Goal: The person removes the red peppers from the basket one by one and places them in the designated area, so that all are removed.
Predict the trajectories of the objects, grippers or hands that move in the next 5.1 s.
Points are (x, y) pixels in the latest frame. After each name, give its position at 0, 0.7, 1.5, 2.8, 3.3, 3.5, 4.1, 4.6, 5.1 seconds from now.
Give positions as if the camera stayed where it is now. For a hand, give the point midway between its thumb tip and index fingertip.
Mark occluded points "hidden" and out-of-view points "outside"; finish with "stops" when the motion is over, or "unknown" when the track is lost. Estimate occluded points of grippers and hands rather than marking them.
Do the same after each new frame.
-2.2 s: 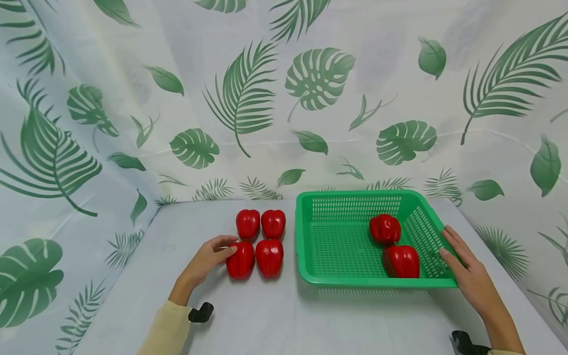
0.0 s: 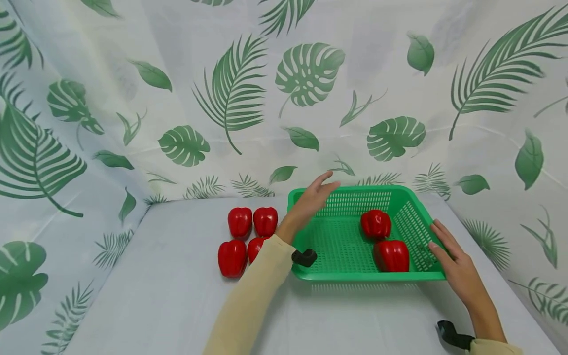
red bell pepper: (375, 225) (375, 225) (377, 224) (360, 209) (339, 196) (325, 193) (270, 191) (233, 196) (213, 210)
left hand: (345, 177) (377, 193) (391, 211) (369, 197) (346, 185) (333, 180) (275, 181) (236, 188) (217, 200)

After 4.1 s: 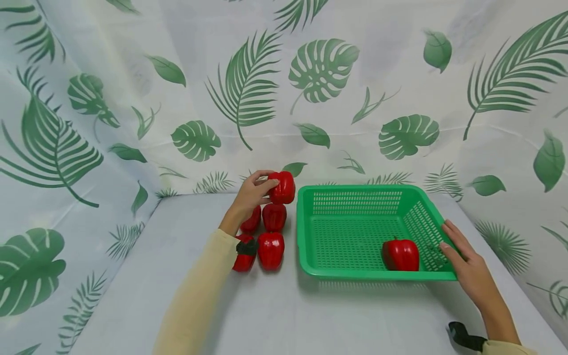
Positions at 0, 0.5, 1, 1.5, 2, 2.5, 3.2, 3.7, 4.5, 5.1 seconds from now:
red bell pepper: (280, 187) (244, 192) (223, 205) (221, 215) (224, 219) stops
left hand: (285, 178) (246, 184) (227, 196) (225, 206) (228, 211) (231, 211) (233, 187) (269, 179) (322, 175) (369, 176)

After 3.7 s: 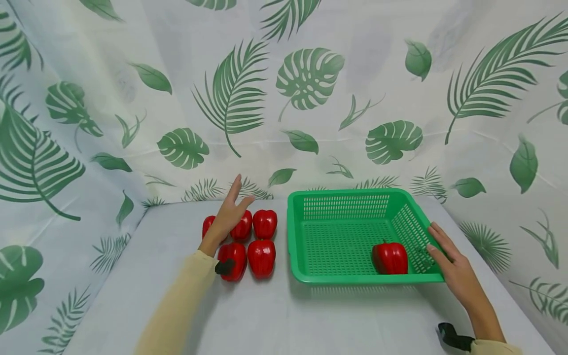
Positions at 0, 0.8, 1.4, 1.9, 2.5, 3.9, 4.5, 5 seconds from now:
red bell pepper: (390, 258) (390, 258) (390, 258) (390, 258) (393, 259) (372, 232) (334, 215) (290, 211)
left hand: (259, 185) (312, 180) (357, 181) (397, 221) (403, 251) (383, 220) (341, 202) (295, 198)

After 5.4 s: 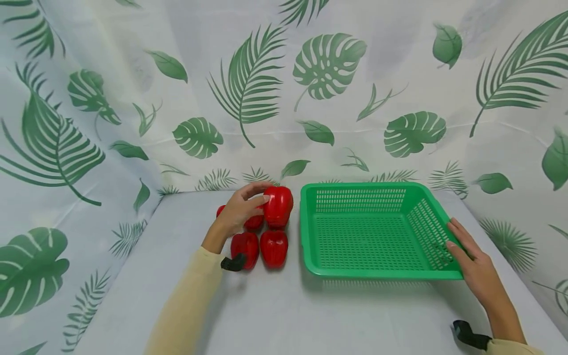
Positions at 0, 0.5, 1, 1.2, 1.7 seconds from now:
red bell pepper: (278, 205) (242, 215) (218, 230) (212, 237) hidden
left hand: (280, 191) (243, 200) (221, 215) (216, 224) unknown

